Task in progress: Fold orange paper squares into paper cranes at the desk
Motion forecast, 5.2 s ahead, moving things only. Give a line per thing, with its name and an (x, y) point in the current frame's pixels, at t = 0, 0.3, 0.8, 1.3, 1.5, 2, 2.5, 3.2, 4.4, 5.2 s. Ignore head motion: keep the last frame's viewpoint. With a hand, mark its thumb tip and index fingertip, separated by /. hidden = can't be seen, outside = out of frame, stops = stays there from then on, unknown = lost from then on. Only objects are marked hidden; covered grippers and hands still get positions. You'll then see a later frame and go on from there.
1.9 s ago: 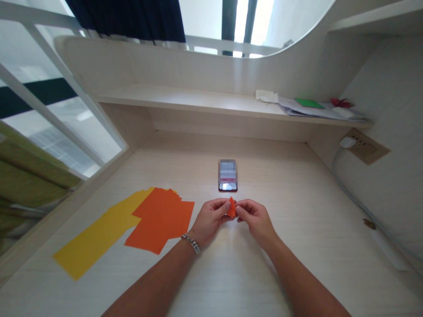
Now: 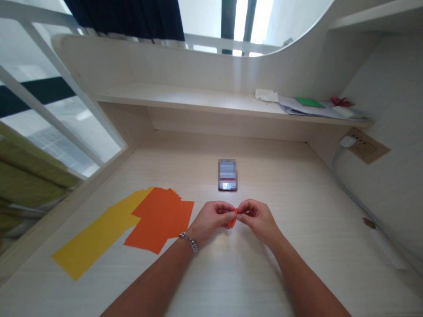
orange paper crane: (233, 218) (232, 218) (232, 217) (232, 217) (233, 214) (232, 218) (232, 214) (232, 211) stops
left hand: (237, 215)/(237, 213) (236, 214)/(236, 214) (236, 212)/(235, 214) (236, 213)/(235, 215) (235, 209)/(234, 212) (236, 213)/(235, 215) (236, 210)/(234, 211) (235, 209)/(232, 206) (233, 208)/(229, 204) (235, 208)/(227, 200)

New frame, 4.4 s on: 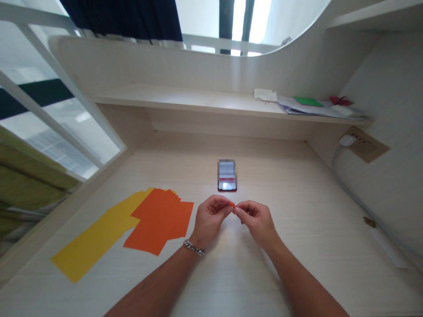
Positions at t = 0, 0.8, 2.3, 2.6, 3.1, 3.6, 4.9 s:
right hand: (235, 210)/(235, 211) (236, 210)/(235, 213) (237, 207)/(235, 211) (237, 207)/(237, 209) (240, 205)/(238, 210) (239, 207)/(236, 209) (240, 203)/(237, 207)

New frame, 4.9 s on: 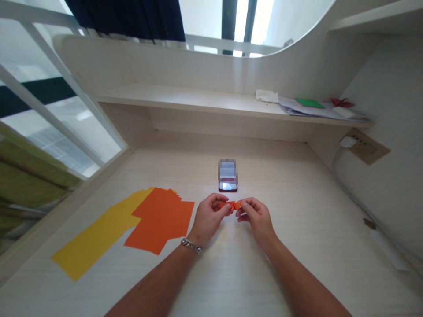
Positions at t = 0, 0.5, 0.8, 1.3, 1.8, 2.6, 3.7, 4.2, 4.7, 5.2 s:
orange paper crane: (233, 206) (229, 208) (229, 207) (228, 206) (228, 207) (234, 207) (236, 215) (238, 208) stops
left hand: (231, 206)/(228, 201) (231, 207)/(229, 202) (230, 207)/(229, 203) (230, 206)/(228, 200) (230, 208)/(230, 205) (230, 208)/(233, 206) (236, 212)/(234, 223) (234, 207)/(233, 216) stops
right hand: (241, 203)/(238, 207) (235, 210)/(234, 209) (231, 216)/(232, 211) (243, 202)/(243, 203) (233, 212)/(233, 213) (238, 208)/(239, 207) (238, 214)/(241, 223) (245, 206)/(243, 213) stops

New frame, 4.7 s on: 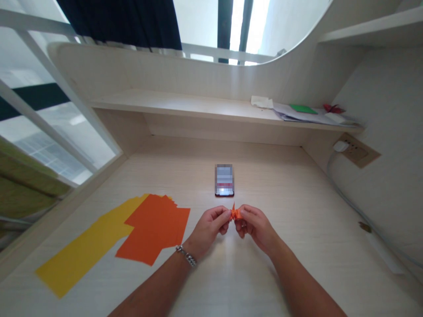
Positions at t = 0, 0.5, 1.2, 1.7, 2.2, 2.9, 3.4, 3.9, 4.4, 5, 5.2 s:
orange paper crane: (235, 214) (235, 215) (234, 215) (232, 215) (232, 214) (234, 210) (233, 209) (235, 209) (236, 207) (231, 207) (230, 208)
left hand: (232, 213)/(230, 224) (232, 214)/(230, 225) (227, 213)/(226, 228) (224, 211)/(224, 223) (222, 209)/(223, 221) (228, 210)/(227, 218) (221, 207)/(222, 217) (223, 206)/(225, 216) (217, 205)/(222, 211) (229, 207)/(228, 204) (230, 209)/(229, 205)
right hand: (240, 211)/(238, 220) (239, 212)/(238, 220) (240, 214)/(240, 223) (243, 211)/(245, 223) (249, 205)/(248, 224) (239, 206)/(237, 212) (240, 206)/(239, 211) (242, 205)/(241, 211) (242, 205)/(241, 210) (233, 212)/(236, 211) (234, 213)/(231, 214)

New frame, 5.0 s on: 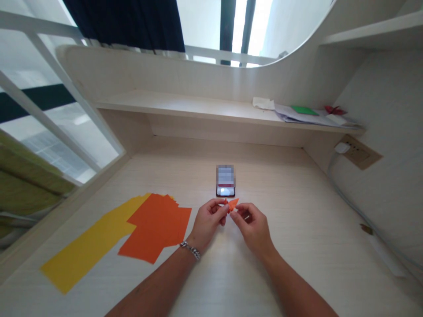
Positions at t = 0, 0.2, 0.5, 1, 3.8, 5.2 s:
orange paper crane: (231, 206) (231, 207) (232, 208) (232, 206) (310, 173) (310, 173)
right hand: (234, 212)/(236, 210) (235, 213)/(232, 214) (237, 212)/(234, 213) (234, 214)/(232, 213) (300, 187)/(297, 187) (255, 220)/(254, 221)

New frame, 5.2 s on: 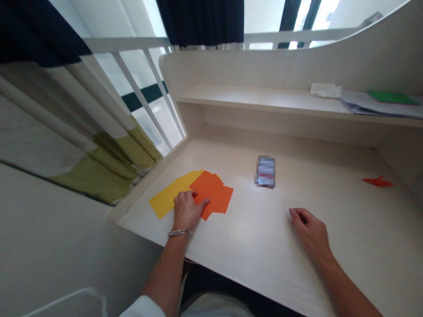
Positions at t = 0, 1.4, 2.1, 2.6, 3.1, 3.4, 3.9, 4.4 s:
orange paper square: (204, 191) (254, 211) (269, 212) (271, 212) (274, 211) (272, 206) (271, 197) (271, 196)
left hand: (207, 199)/(196, 194) (247, 210)/(246, 204) (256, 209)/(257, 201) (266, 208)/(263, 194) (270, 206)/(269, 201) (271, 197)/(269, 199) (269, 194)/(269, 194) (268, 191)/(268, 189)
right hand: (293, 212)/(291, 213) (261, 207)/(259, 207) (280, 206)/(282, 208) (295, 203)/(294, 205) (286, 207)/(287, 199) (287, 201)/(283, 207) (283, 206)/(280, 203) (282, 194)/(282, 193)

